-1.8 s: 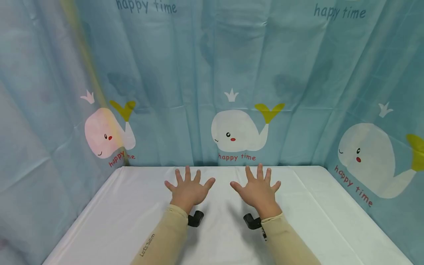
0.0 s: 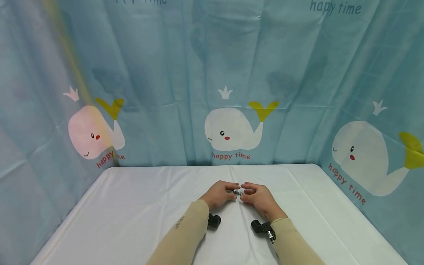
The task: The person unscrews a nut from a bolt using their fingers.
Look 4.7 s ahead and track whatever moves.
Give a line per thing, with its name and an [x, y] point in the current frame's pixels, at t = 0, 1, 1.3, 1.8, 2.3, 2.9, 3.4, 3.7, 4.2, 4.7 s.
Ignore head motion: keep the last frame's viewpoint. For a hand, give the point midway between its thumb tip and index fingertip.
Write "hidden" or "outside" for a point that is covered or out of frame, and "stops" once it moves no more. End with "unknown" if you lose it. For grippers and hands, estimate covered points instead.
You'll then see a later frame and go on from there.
silver metal bolt: [238, 194] [238, 197] [238, 194] [234, 187] [218, 188] [211, 186] [211, 185] [208, 183] [210, 186] [209, 188]
small silver nut: [236, 192] [236, 196] [237, 194] [231, 187] [215, 188] [207, 186] [208, 185] [205, 183] [210, 186] hidden
left hand: [235, 193] [232, 198] [231, 195] [227, 189] [210, 190] [203, 188] [204, 187] [201, 186] [205, 187] [206, 189]
right hand: [237, 193] [237, 200] [237, 198] [234, 187] [218, 187] [211, 185] [212, 184] [208, 181] [206, 185] [206, 188]

